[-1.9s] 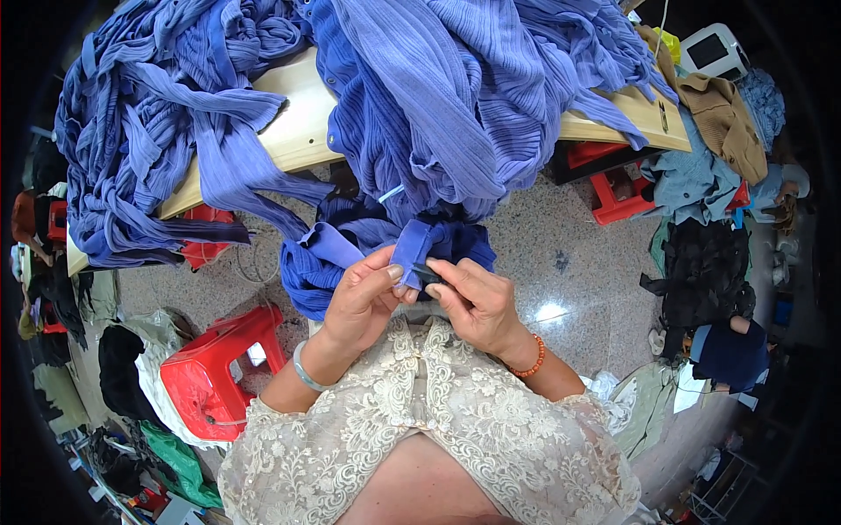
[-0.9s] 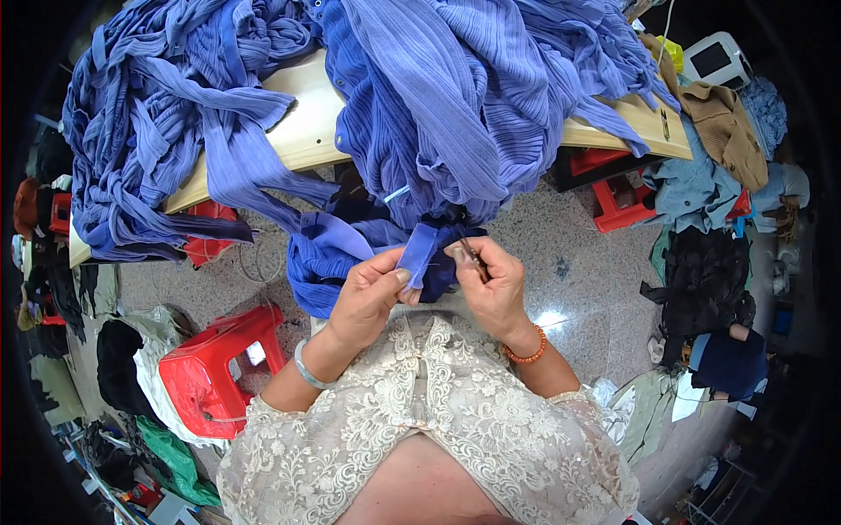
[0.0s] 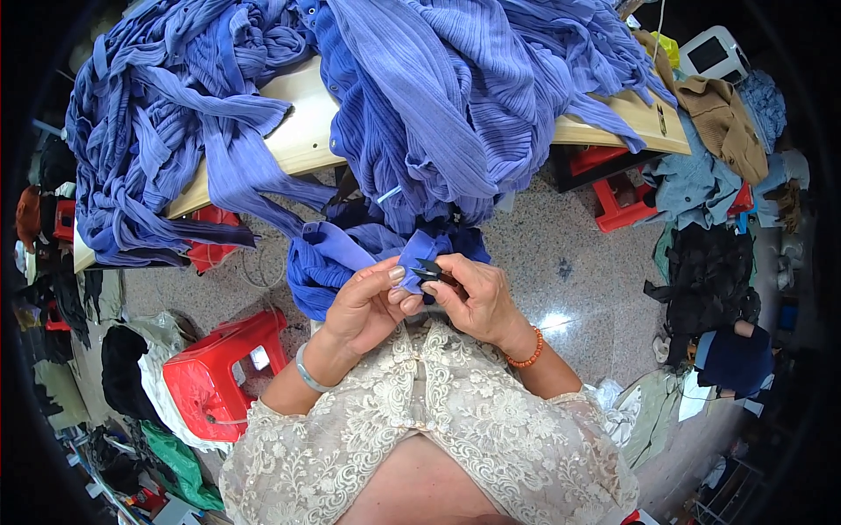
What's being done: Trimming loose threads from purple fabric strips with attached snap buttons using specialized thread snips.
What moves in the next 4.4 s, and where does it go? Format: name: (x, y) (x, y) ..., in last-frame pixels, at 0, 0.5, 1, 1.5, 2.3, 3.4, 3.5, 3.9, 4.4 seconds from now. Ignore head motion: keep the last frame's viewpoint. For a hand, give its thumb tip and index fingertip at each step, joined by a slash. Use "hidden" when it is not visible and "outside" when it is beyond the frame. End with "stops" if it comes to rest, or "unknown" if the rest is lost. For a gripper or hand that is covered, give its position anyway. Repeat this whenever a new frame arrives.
purple ribbed garment with metal fasteners: (394, 249) (397, 248) (392, 244) (390, 243) (390, 243) (414, 262) (427, 253) (437, 284) (525, 307)
black thread snips: (434, 272) (441, 272) (435, 282) (425, 290) (469, 271) (427, 269) (431, 271) (493, 272) (666, 270)
left hand: (398, 269)/(418, 263) (396, 263)/(409, 266) (392, 260)/(402, 264) (390, 259)/(398, 263) (394, 262)/(417, 257) (404, 257)/(420, 230) (406, 252)/(423, 228) (432, 248)/(440, 243) (535, 270)/(534, 259)
right hand: (429, 287)/(437, 269) (437, 286)/(443, 272) (433, 292)/(439, 278) (429, 299)/(435, 285) (452, 275)/(460, 280) (414, 282)/(436, 263) (422, 283)/(435, 269) (490, 277)/(484, 268) (635, 276)/(623, 268)

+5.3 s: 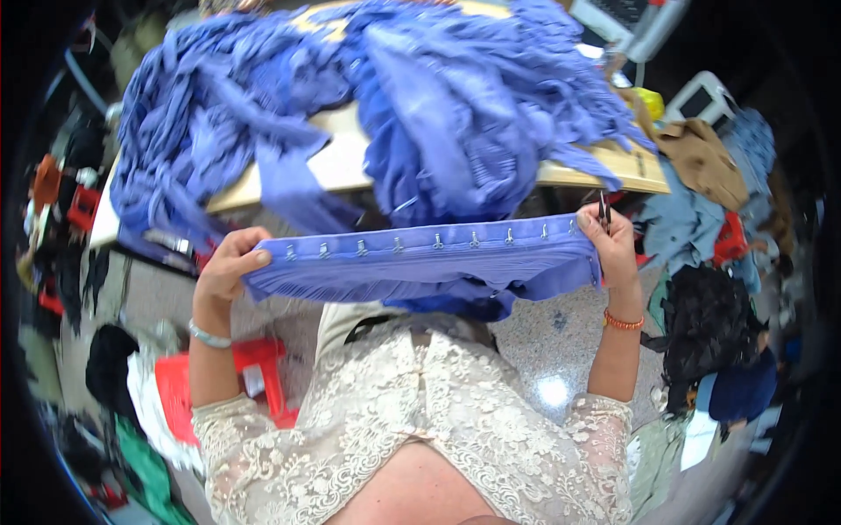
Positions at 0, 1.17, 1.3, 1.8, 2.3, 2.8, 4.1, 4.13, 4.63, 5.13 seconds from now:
purple ribbed garment with metal fasteners: (420, 269) (397, 288) (402, 291) (397, 295) (408, 295) (423, 296) (450, 276) (451, 275) (467, 261) (466, 264)
black thread snips: (605, 213) (561, 236) (559, 249) (514, 283) (525, 277) (539, 272) (539, 265) (540, 265) (528, 263) (528, 262)
left hand: (268, 254)/(270, 253) (287, 289)/(292, 288) (294, 293)/(298, 293) (256, 301)/(257, 301) (266, 309)/(266, 309) (269, 311)/(270, 308) (419, 363)/(433, 354) (447, 341)/(456, 327) (480, 275)/(497, 259) (471, 275)/(478, 263)
right hand: (582, 217)/(579, 220) (543, 243)/(542, 248) (540, 254)/(539, 256) (499, 294)/(496, 290) (509, 286)/(509, 289) (527, 279)/(528, 289) (529, 271)/(531, 286) (527, 271)/(529, 286) (515, 269)/(514, 285) (514, 268)/(515, 286)

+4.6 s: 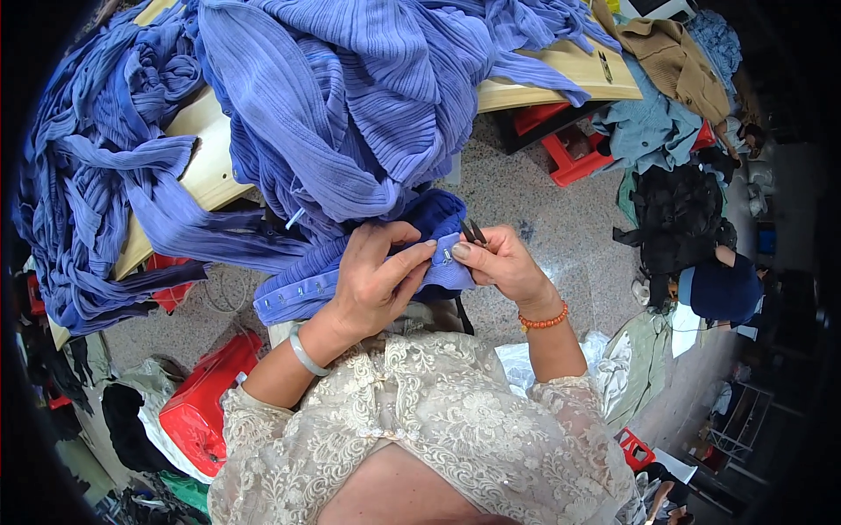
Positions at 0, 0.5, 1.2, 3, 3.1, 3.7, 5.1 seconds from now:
purple ribbed garment with metal fasteners: (394, 249) (393, 255) (381, 242) (383, 237) (383, 237) (392, 237) (397, 236)
black thread snips: (474, 234) (475, 232) (469, 231) (480, 251) (480, 251) (477, 296) (456, 250)
left hand: (416, 260)/(432, 243) (403, 268)/(408, 255) (412, 264)/(414, 253) (396, 254)/(411, 247) (396, 255)/(411, 247) (397, 247)/(404, 243) (396, 243)/(406, 244)
right hand: (459, 246)/(461, 266) (457, 244)/(463, 266) (450, 242)/(456, 263) (450, 247)/(453, 242) (451, 247)/(453, 243) (448, 310)/(446, 266) (439, 265)/(446, 231)

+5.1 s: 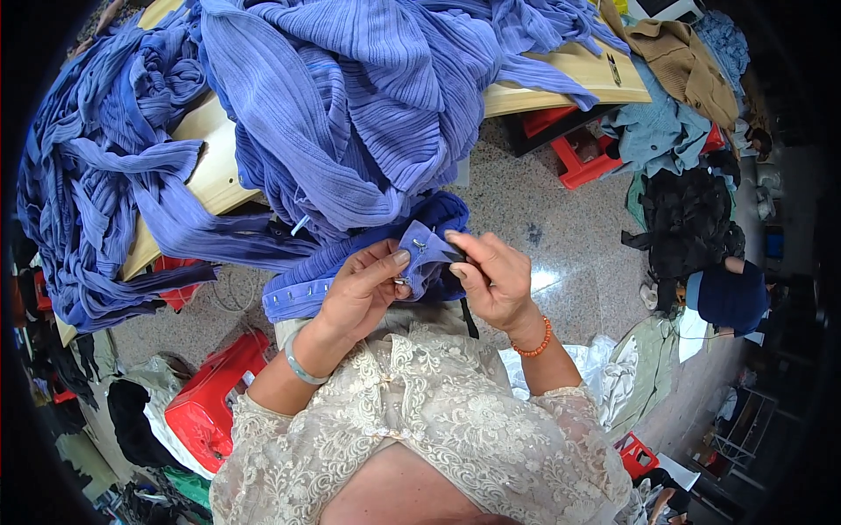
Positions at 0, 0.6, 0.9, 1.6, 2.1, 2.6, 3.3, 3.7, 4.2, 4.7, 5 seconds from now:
purple ribbed garment with metal fasteners: (401, 243) (404, 238) (405, 237) (405, 236) (405, 237) (404, 238) (421, 258) (411, 260) (405, 252) (395, 244) (398, 242)
black thread snips: (460, 257) (443, 309) (464, 307) (435, 274) (457, 271) (468, 272) (498, 220) (483, 209) (491, 214) (474, 255) (457, 257)
left hand: (400, 250)/(410, 251) (407, 245)/(414, 251) (404, 243)/(412, 248) (406, 242)/(413, 249) (406, 242)/(415, 250) (407, 247)/(419, 250) (429, 284)/(431, 270) (414, 287)/(423, 272) (404, 259)/(417, 264) (397, 254)/(411, 254) (393, 254)/(409, 253)
right hand: (443, 273)/(450, 238) (456, 301)/(434, 292) (447, 318)/(444, 291) (437, 286)/(442, 262) (443, 287)/(450, 261) (450, 270)/(457, 260) (473, 227)/(474, 243) (461, 217)/(454, 226) (465, 212)/(463, 218) (447, 259)/(454, 234) (451, 272)/(454, 240)

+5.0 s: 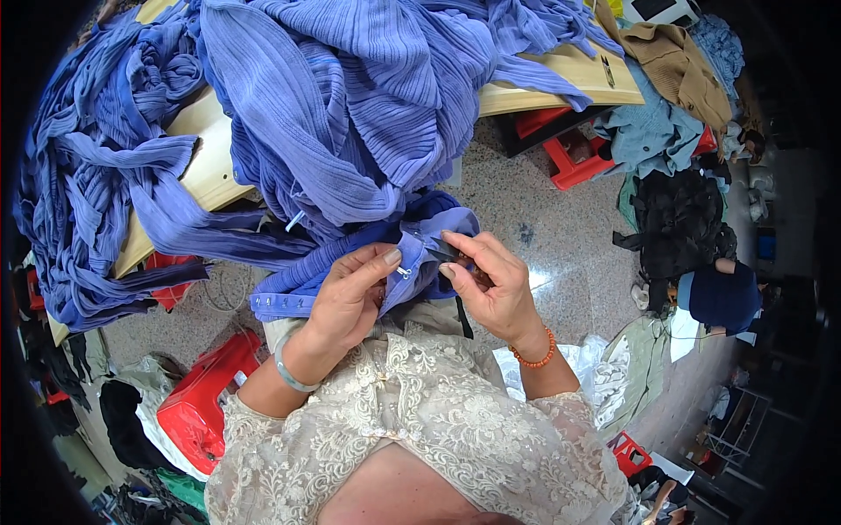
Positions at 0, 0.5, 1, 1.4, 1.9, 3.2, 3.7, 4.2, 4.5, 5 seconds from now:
black thread snips: (453, 255) (444, 256) (440, 255) (444, 254) (435, 261) (426, 271) (423, 273) (444, 258) (485, 218) (447, 262)
right hand: (447, 269)/(450, 237) (447, 270)/(449, 240) (445, 273)/(448, 242) (448, 269)/(452, 239) (439, 276)/(443, 247) (436, 286)/(437, 256) (434, 282)/(432, 258) (423, 270)/(428, 238) (466, 226)/(457, 227) (433, 257)/(440, 247)

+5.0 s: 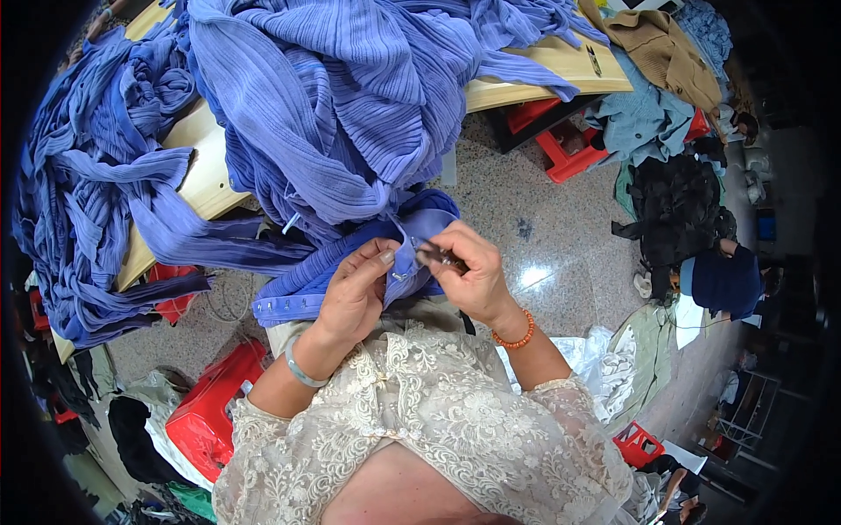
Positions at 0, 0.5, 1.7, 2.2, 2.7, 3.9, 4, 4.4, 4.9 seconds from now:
purple ribbed garment with metal fasteners: (394, 236) (388, 254) (380, 242) stops
black thread snips: (442, 257) (463, 245) (441, 235) (427, 259) (425, 265) (425, 249) (424, 248) (421, 265) (427, 266)
left hand: (387, 251)/(400, 249) (372, 260)/(393, 249) (376, 251)/(394, 253) (376, 255)/(398, 252) (376, 254)/(395, 252) (383, 259)/(402, 255) stops
right hand: (428, 253)/(434, 243) (435, 252)/(433, 229) (440, 251)/(445, 216) (431, 275)/(432, 241) (431, 279)/(430, 248) (435, 269)/(436, 236) (435, 268)/(437, 236) (428, 278)/(425, 247) (433, 281)/(431, 249)

